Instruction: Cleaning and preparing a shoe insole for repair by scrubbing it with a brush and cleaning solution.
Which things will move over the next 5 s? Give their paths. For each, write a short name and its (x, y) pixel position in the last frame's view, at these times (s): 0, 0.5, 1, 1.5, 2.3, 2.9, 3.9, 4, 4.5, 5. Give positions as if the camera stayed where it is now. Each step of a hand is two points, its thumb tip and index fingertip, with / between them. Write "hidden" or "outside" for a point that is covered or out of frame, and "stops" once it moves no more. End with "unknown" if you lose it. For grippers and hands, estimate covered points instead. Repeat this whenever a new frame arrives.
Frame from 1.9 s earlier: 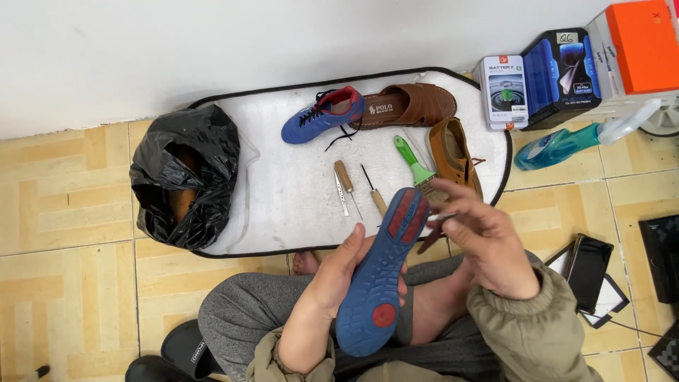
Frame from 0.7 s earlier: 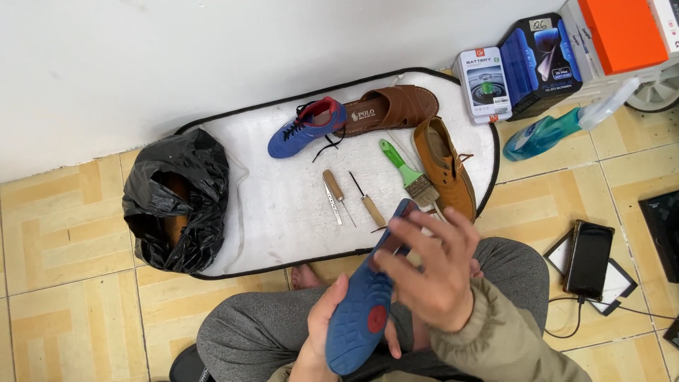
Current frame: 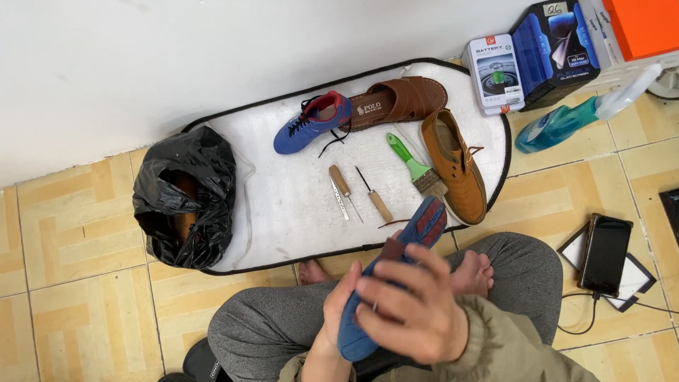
dark red sandpaper piece: (389, 260) (393, 241) (378, 271) (381, 272) (390, 253) (395, 249) (394, 263) (378, 279) (410, 236) (382, 275)
left hand: (352, 268)/(391, 270) (357, 262)/(404, 273) (366, 264)/(406, 245) (368, 262)/(407, 241) (361, 262)/(405, 275) (363, 260)/(407, 284) (364, 263)/(400, 249) (365, 262)/(404, 237) (350, 270)/(391, 236) (353, 277)/(392, 249)
right hand: (363, 309)/(360, 310) (380, 270)/(373, 268) (364, 318)/(356, 321) (367, 326)/(356, 328) (375, 292)/(368, 286) (382, 293)/(375, 283) (377, 306)/(365, 306) (367, 323)/(360, 329) (391, 259)/(385, 255) (367, 316)/(357, 321)

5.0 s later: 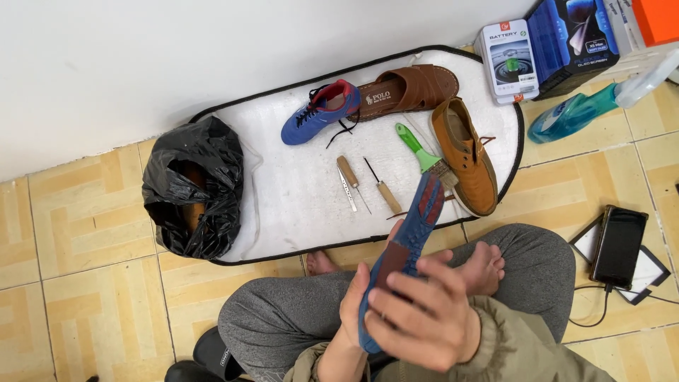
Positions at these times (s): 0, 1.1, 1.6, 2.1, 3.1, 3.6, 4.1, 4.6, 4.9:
blue shoe sole with red patches: (400, 261) (400, 263) (408, 253) (406, 255) (404, 249) (400, 250) (404, 249) (404, 260) (407, 279)
dark red sandpaper piece: (392, 268) (410, 235) (435, 224) (410, 263) (417, 223) (402, 253) (432, 209) (445, 205) (444, 218)
left hand: (362, 270)/(402, 241) (386, 323)/(399, 236) (396, 332)/(401, 256) (395, 334)/(398, 254) (388, 327)/(389, 248) (396, 322)/(392, 243) (388, 327)/(389, 246) (381, 339)/(385, 257) (353, 338)/(378, 275)
right hand: (376, 310)/(365, 315) (407, 273)/(392, 264) (416, 259)/(410, 254) (394, 311)/(385, 311) (409, 253)/(396, 259) (386, 301)/(376, 297) (411, 237)/(403, 232) (444, 218)/(435, 214) (417, 240)/(411, 241)

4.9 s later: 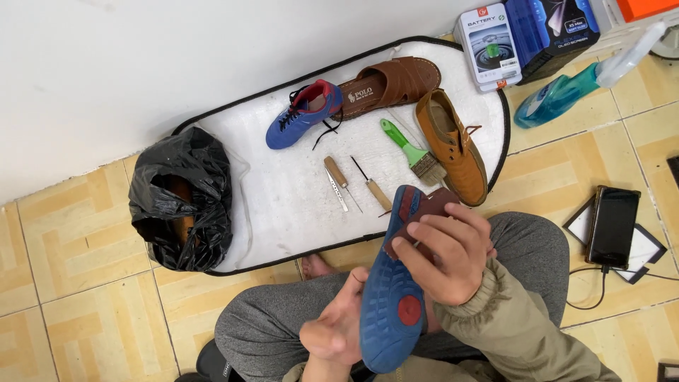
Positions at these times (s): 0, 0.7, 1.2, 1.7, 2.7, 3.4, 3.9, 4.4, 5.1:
blue shoe sole with red patches: (394, 279) (383, 272) (376, 272) (382, 272) (373, 279) (373, 283) (380, 287) stops
dark red sandpaper piece: (426, 215) (390, 259) (401, 231) (403, 230) (426, 220) (419, 224) (405, 255) (414, 246) (391, 270)
left hand: (341, 342)/(364, 276) (350, 291)/(374, 237) (342, 291)/(371, 237) (342, 296)/(371, 240) (341, 306)/(371, 243) (343, 312)/(374, 246) (352, 312)/(385, 249) (351, 314)/(379, 250) (345, 306)/(380, 252)
right hand: (401, 239)/(394, 241) (376, 296)/(364, 301) (385, 267)/(373, 266) (375, 272)/(375, 272) (394, 245)/(393, 244) (387, 250)/(385, 249) (386, 294)/(371, 295) (381, 281)/(374, 283) (373, 312)/(360, 311)

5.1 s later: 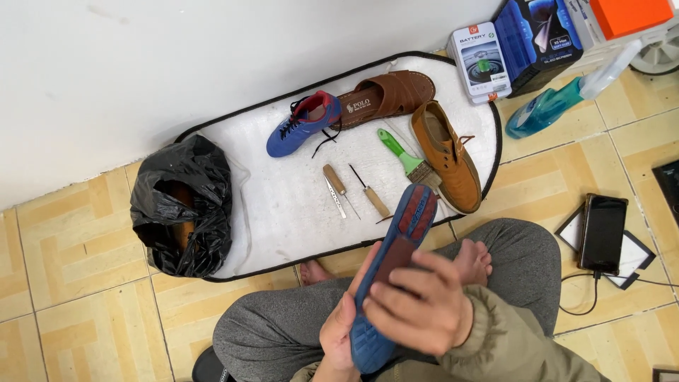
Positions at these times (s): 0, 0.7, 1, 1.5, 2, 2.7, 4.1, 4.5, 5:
blue shoe sole with red patches: (388, 279) (398, 288) (397, 285) (398, 285) (394, 278) (377, 279) (370, 285) stops
dark red sandpaper piece: (394, 263) (417, 233) (450, 237) (442, 230) (430, 240) (420, 236) (417, 230) (401, 265) (425, 230)
left hand: (351, 296)/(383, 247) (349, 278)/(400, 258) (352, 274)/(410, 245) (374, 293)/(404, 241) (367, 288)/(397, 238) (346, 283)/(386, 239) (345, 277)/(385, 238) stops
right hand: (377, 303)/(364, 302) (392, 270)/(388, 266) (415, 291)/(418, 273) (407, 266)/(408, 253) (399, 269)/(393, 274) (389, 281)/(388, 272) (380, 280)/(383, 268) (385, 303)/(371, 302) (399, 262)/(393, 263)

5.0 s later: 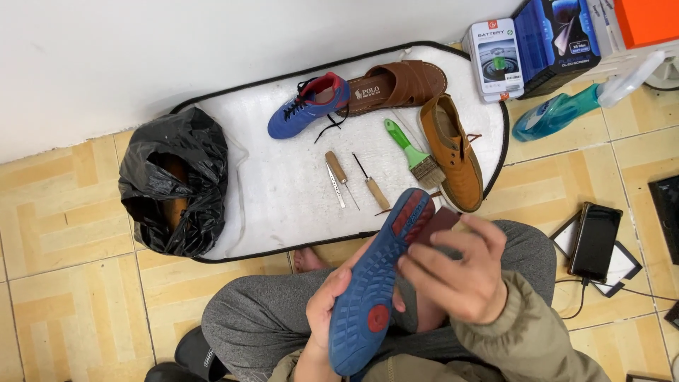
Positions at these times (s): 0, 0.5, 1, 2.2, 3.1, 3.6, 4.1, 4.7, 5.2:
blue shoe sole with red patches: (373, 283) (375, 275) (381, 269) (375, 278) (386, 269) (378, 335) (373, 348) (342, 323) (343, 315)
dark red sandpaper piece: (435, 230) (410, 241) (395, 277) (432, 201) (440, 187) (452, 254) (455, 305) (433, 236) (426, 213)
left hand: (347, 274)/(388, 234) (350, 265)/(386, 229) (357, 257)/(388, 224) (350, 272)/(389, 233) (358, 280)/(395, 229) (350, 317)/(404, 285) (359, 323)/(410, 313) (329, 291)/(372, 306) (334, 282)/(377, 290)
right hand: (405, 261)/(399, 262) (398, 281)/(390, 280) (373, 317)/(361, 321) (439, 207)/(426, 205) (444, 167)/(440, 165) (454, 253)/(450, 248) (416, 345)/(410, 346) (414, 271)/(405, 269) (399, 236)/(397, 237)

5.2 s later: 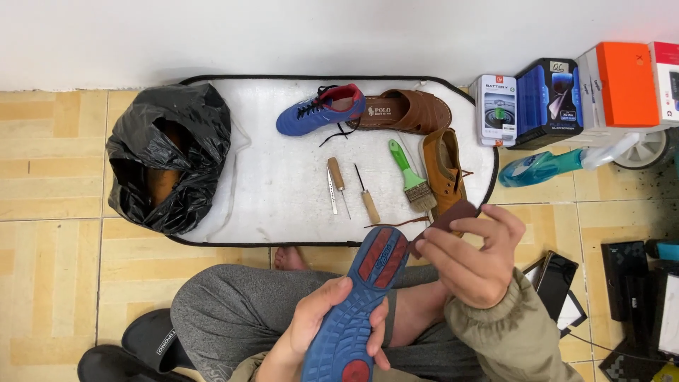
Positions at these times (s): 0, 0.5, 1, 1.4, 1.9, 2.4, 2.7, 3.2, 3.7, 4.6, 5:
blue shoe sole with red patches: (350, 313) (356, 309) (360, 305) (365, 311) (369, 316) (370, 312) (371, 312) (370, 317) (371, 316) (372, 314) (364, 312)
dark red sandpaper piece: (448, 225) (444, 250) (447, 240) (420, 252) (438, 217) (434, 221) (439, 220) (422, 253) (431, 252) (427, 260) (438, 238)
left hand: (347, 279)/(386, 293) (348, 278)/(386, 290) (352, 275)/(385, 297) (368, 283)/(402, 265) (368, 305)/(404, 288) (369, 302)/(397, 294) (368, 303)/(402, 286) (370, 306)/(407, 281) (369, 302)/(402, 287) (371, 303)/(402, 290) (364, 296)/(403, 276)
right hand: (418, 243)/(417, 243) (416, 279)/(403, 279) (424, 277)/(413, 274) (388, 283)/(387, 282) (408, 243)/(403, 238) (407, 248)/(401, 247) (411, 242)/(405, 241) (397, 287)/(390, 284) (401, 282)/(397, 283) (397, 292)/(394, 287) (442, 236)/(438, 230)

